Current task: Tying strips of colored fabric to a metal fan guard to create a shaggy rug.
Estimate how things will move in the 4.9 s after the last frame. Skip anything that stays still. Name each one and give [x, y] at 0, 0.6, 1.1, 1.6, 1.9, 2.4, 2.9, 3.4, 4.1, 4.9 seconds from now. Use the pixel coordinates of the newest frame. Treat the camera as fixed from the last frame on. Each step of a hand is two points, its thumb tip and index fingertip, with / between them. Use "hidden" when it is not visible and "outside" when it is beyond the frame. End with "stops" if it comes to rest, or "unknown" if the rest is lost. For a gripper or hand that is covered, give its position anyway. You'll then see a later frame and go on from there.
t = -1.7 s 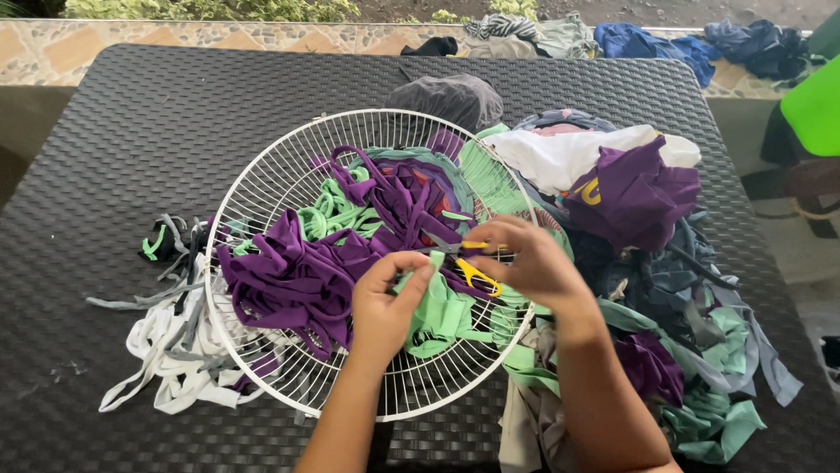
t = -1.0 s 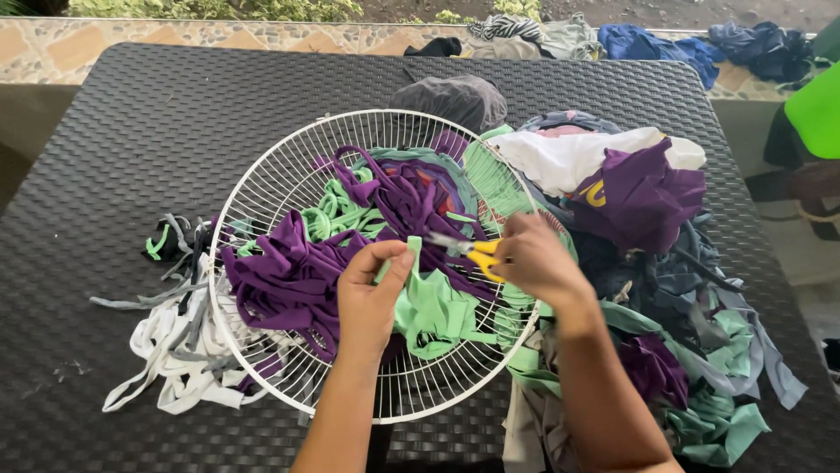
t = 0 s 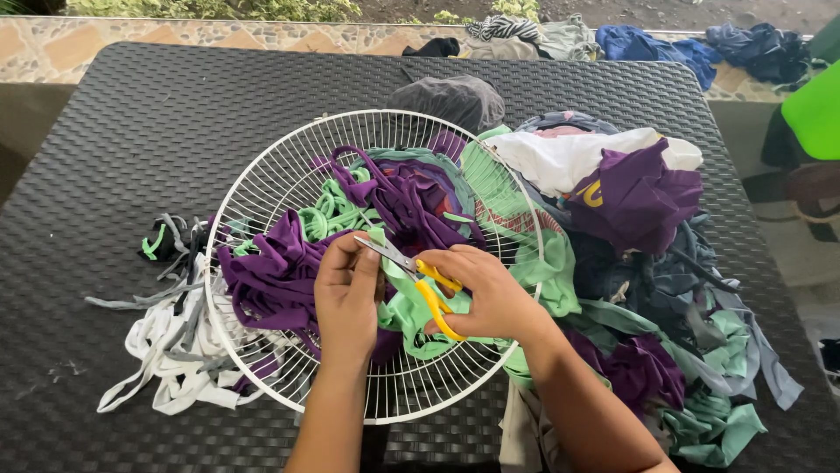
yellow-handled scissors: [423, 279] [417, 279] [419, 281] [426, 275] [453, 269] [461, 268] stops
mint green fabric strip: [392, 269] [390, 271] [395, 274] [394, 277] [407, 274] [414, 292] [425, 299] [433, 276] [446, 275] [445, 266]
left hand: [369, 251]/[371, 241] [375, 254]/[379, 252] [382, 258]/[386, 259] [380, 256]/[382, 256] [396, 264]/[399, 258] [347, 269]/[412, 244] [415, 359]/[430, 246] [442, 291]/[431, 269] [441, 292]/[437, 277] [435, 280]/[428, 270]
right hand: [425, 333]/[418, 259] [416, 319]/[421, 264] [415, 322]/[423, 264] [431, 312]/[431, 251] [478, 286]/[469, 228] [465, 317]/[459, 306] [426, 311]/[426, 295] [450, 290]/[453, 276] [465, 273]/[458, 269] [465, 261]/[458, 252]

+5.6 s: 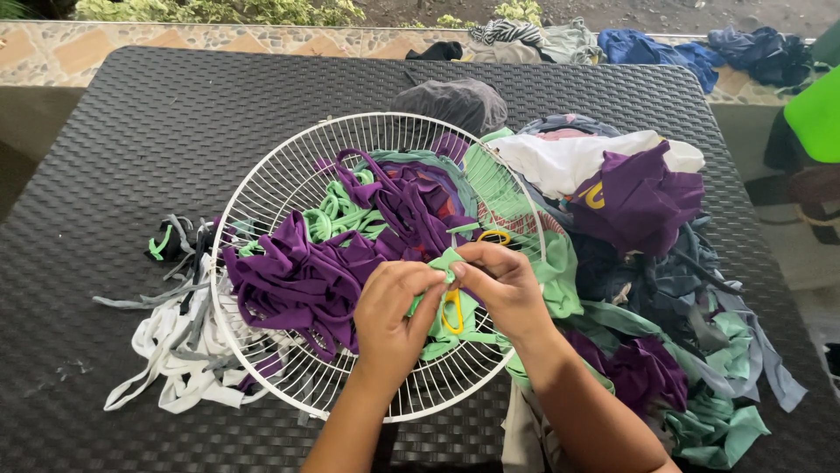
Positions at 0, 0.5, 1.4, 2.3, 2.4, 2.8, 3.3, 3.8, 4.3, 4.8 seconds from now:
mint green fabric strip: [444, 268] [444, 274] [441, 284] [439, 287] [437, 294] [437, 298] [443, 317] [446, 303] [455, 303] [458, 290]
left hand: [443, 285]/[437, 275] [442, 284]/[433, 276] [433, 297]/[430, 287] [435, 291]/[430, 277] [429, 291]/[427, 283] [430, 305]/[433, 294] [434, 324]/[440, 315] [441, 306]/[440, 290] [445, 312]/[445, 302] [441, 309]/[445, 298]
right hand: [458, 269]/[452, 260] [454, 280]/[455, 273] [445, 300]/[453, 283] [445, 295]/[454, 285] [443, 304]/[451, 294] [454, 299]/[451, 286] [458, 320]/[451, 310] [462, 292]/[455, 293] [471, 283]/[464, 282] [462, 290]/[459, 284]

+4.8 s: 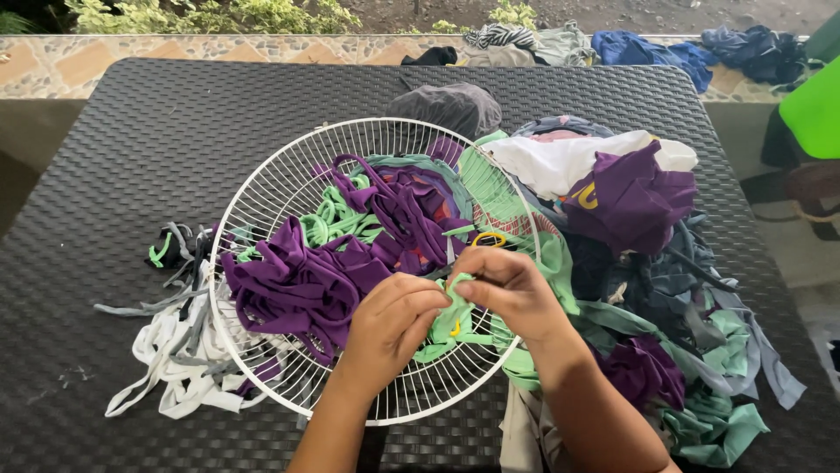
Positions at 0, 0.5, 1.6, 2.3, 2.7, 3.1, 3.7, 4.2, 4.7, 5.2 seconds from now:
mint green fabric strip: [455, 292] [446, 281] [445, 278] [443, 280] [453, 275] [449, 275] [450, 275] [448, 280] [456, 269] [482, 258]
left hand: [439, 310]/[442, 299] [444, 294]/[442, 283] [422, 278]/[438, 282] [434, 283]/[424, 278] [449, 296]/[451, 279] [438, 288]/[439, 285] [437, 284]/[441, 277] [444, 293]/[439, 280] [427, 298]/[423, 305] [450, 297]/[455, 301]
right hand: [460, 292]/[457, 286] [464, 279]/[462, 285] [467, 282]/[465, 282] [459, 289]/[454, 273] [468, 271]/[457, 269] [466, 274]/[462, 271] [468, 282]/[464, 273] [456, 287]/[458, 277] [496, 241]/[480, 240] [560, 207]/[545, 209]

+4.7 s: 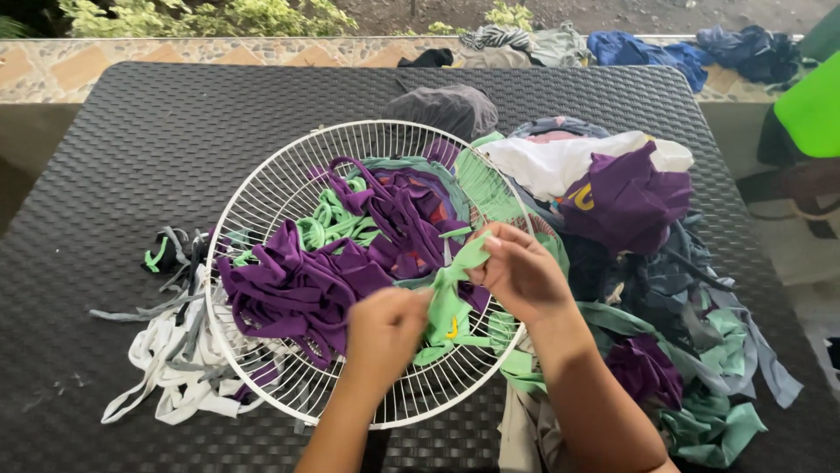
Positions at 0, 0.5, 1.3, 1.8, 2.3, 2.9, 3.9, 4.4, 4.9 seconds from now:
mint green fabric strip: [455, 271] [481, 260] [445, 270] [445, 218] [415, 254] [447, 237] [429, 257] [456, 234] [444, 258]
left hand: [426, 300]/[422, 307] [450, 299]/[455, 303] [421, 278]/[423, 274] [335, 255]/[353, 253] [314, 268]/[318, 268] [359, 270]/[371, 268] [415, 283]/[423, 274] [303, 247]/[308, 260] [429, 275]/[427, 267]
right hand: [494, 243]/[479, 241] [559, 209]/[543, 211] [478, 267]/[477, 263] [592, 203]/[573, 199] [538, 215]/[522, 221] [549, 217]/[545, 208] [476, 282]/[470, 273] [667, 193]/[637, 209] [478, 278]/[476, 267]

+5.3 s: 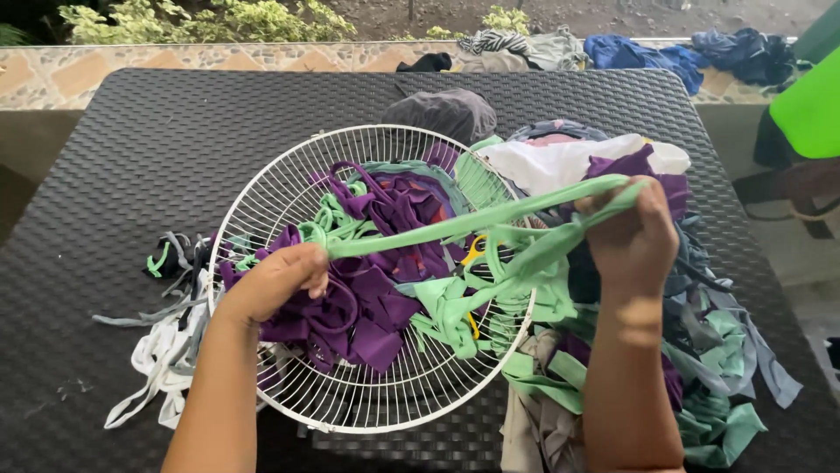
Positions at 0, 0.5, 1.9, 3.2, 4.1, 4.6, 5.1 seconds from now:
mint green fabric strip: [466, 223] [495, 266] [364, 268] [442, 268] [445, 264] [442, 265] [435, 266]
left hand: [325, 260]/[320, 283] [483, 289]/[478, 238] [151, 190]/[137, 196] [432, 283]/[431, 266] [440, 281]/[429, 272] [437, 282]/[432, 271] [430, 289]/[430, 279]
right hand: [648, 192]/[629, 192] [555, 267]/[541, 273] [529, 213]/[521, 213] [464, 272]/[458, 257] [457, 269]/[451, 262] [452, 271]/[444, 269] [446, 274]/[440, 273]

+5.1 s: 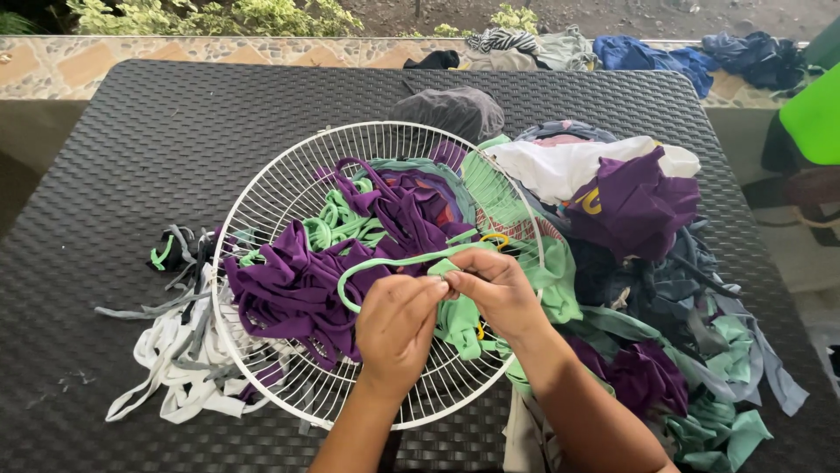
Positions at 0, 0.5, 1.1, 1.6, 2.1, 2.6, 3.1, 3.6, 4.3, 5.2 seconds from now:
mint green fabric strip: [442, 268] [437, 283] [427, 292] [446, 294] [501, 249] [431, 299] [455, 247] [444, 286] [434, 273] [421, 271]
left hand: [437, 292]/[438, 283] [431, 296]/[427, 281] [414, 290]/[413, 282] [436, 307]/[437, 295] [365, 307]/[366, 296] [419, 293]/[420, 286] [385, 287]/[387, 284] [426, 284]/[427, 274] [429, 276]/[426, 273] [407, 271]/[405, 264]
right hand: [452, 276]/[446, 274] [446, 286]/[438, 281] [431, 303]/[438, 293] [451, 281]/[448, 277] [693, 196]/[684, 205] [450, 307]/[442, 281] [539, 223]/[559, 180] [453, 298]/[447, 284] [441, 293]/[449, 282] [421, 301]/[430, 276]

